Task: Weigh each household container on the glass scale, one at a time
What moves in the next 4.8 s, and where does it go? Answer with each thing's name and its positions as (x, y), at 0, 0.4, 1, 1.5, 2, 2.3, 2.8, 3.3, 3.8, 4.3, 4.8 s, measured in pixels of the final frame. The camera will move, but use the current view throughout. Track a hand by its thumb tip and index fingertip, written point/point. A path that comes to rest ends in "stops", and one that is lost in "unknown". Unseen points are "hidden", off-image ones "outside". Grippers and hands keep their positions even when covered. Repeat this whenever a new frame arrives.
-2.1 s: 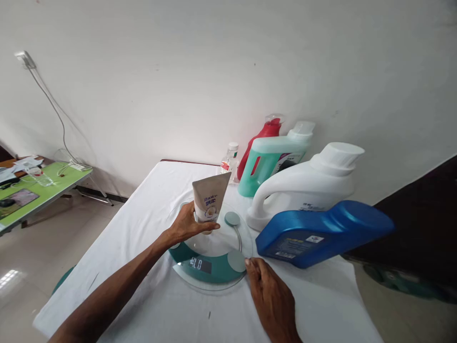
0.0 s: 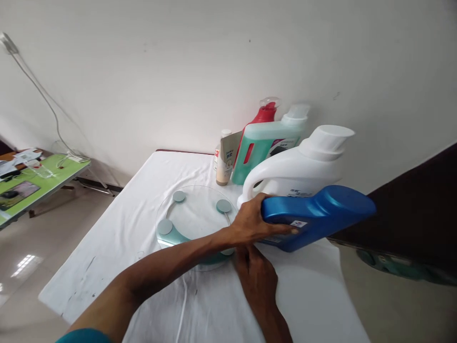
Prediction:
blue plastic bottle: (311, 219) (306, 219) (201, 194) stops
left hand: (303, 235)/(280, 204) (314, 233)/(280, 211) (194, 203)/(183, 192) (186, 207)/(181, 195) (149, 192)/(164, 190) (151, 195)/(166, 193) (152, 195)/(167, 193) (153, 195)/(167, 195) (153, 195)/(167, 194) (154, 195)/(167, 194) (140, 193)/(157, 180)
right hand: (240, 245)/(237, 245) (240, 247)/(237, 253) (236, 243)/(236, 256) (236, 242)/(235, 254) (231, 231)/(235, 240) (231, 224)/(231, 228) (234, 225)/(231, 230) stops

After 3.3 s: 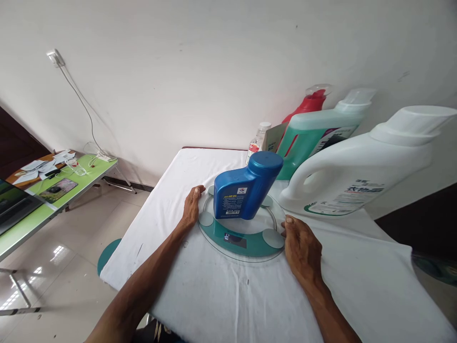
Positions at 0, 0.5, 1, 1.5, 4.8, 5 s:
white detergent jug: (358, 171) (358, 171) (358, 171) (358, 171) (366, 176) (337, 177)
left hand: (196, 187)/(205, 188) (196, 188)/(205, 188) (196, 187)/(205, 188) (194, 184)/(203, 173) (375, 160)/(339, 167) unknown
right hand: (289, 218)/(281, 224) (289, 218)/(281, 225) (289, 218)/(281, 225) (291, 217)/(282, 224) (301, 217)/(285, 222) (301, 219)/(286, 224)

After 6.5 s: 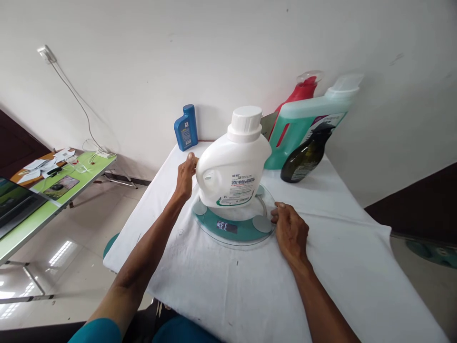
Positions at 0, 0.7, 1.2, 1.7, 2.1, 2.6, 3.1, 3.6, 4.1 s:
left hand: (193, 152)/(197, 173) (188, 176)/(194, 191) (188, 176)/(194, 191) (188, 176)/(195, 191) (188, 175)/(195, 192) (189, 176)/(194, 192) stops

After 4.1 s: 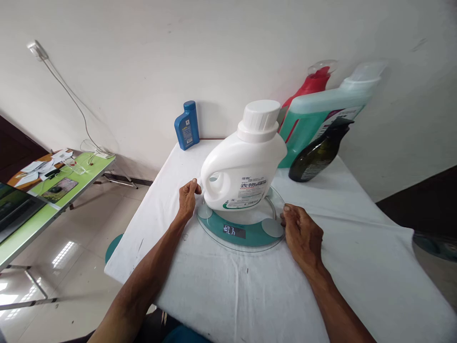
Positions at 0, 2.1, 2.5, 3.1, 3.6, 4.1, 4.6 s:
beige squeeze tube: hidden (265, 139) (265, 139) (265, 139) (268, 137) (255, 138) (235, 163)
white detergent jug: (243, 164) (207, 125) (209, 123) stops
left hand: (196, 179)/(197, 195) (199, 117)/(194, 125) unknown

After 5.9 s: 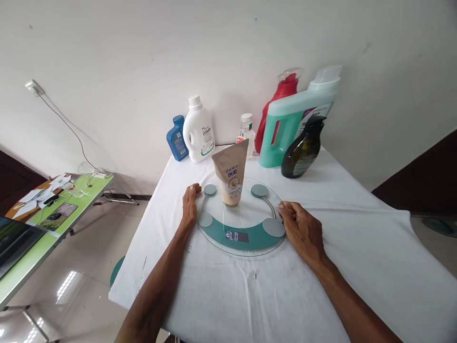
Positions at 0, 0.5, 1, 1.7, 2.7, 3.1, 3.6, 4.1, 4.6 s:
left hand: (190, 186)/(200, 187) (192, 186)/(201, 189) (192, 186)/(202, 190) (193, 186)/(202, 190) (195, 186)/(202, 190) (195, 187)/(202, 190) (196, 187)/(202, 190) (196, 186)/(203, 190) (205, 175)/(199, 168)

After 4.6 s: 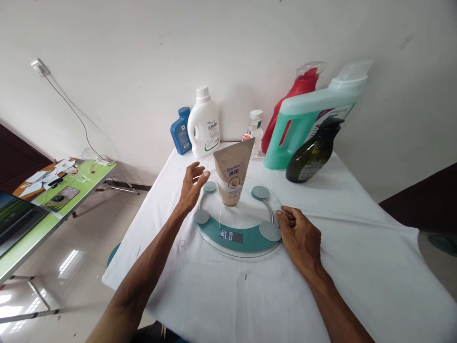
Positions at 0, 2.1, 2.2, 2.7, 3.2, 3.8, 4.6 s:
beige squeeze tube: (232, 173) (179, 139) stops
small clear bottle with white cap: (254, 131) (254, 131) (254, 131) (254, 131) (251, 133) (233, 176) (231, 187)
left hand: (205, 171)/(200, 163) (186, 145)/(178, 146) (183, 141)/(172, 140) (261, 142)/(246, 126) (258, 139)/(247, 134) (244, 188)/(233, 175) (187, 176)/(193, 177)

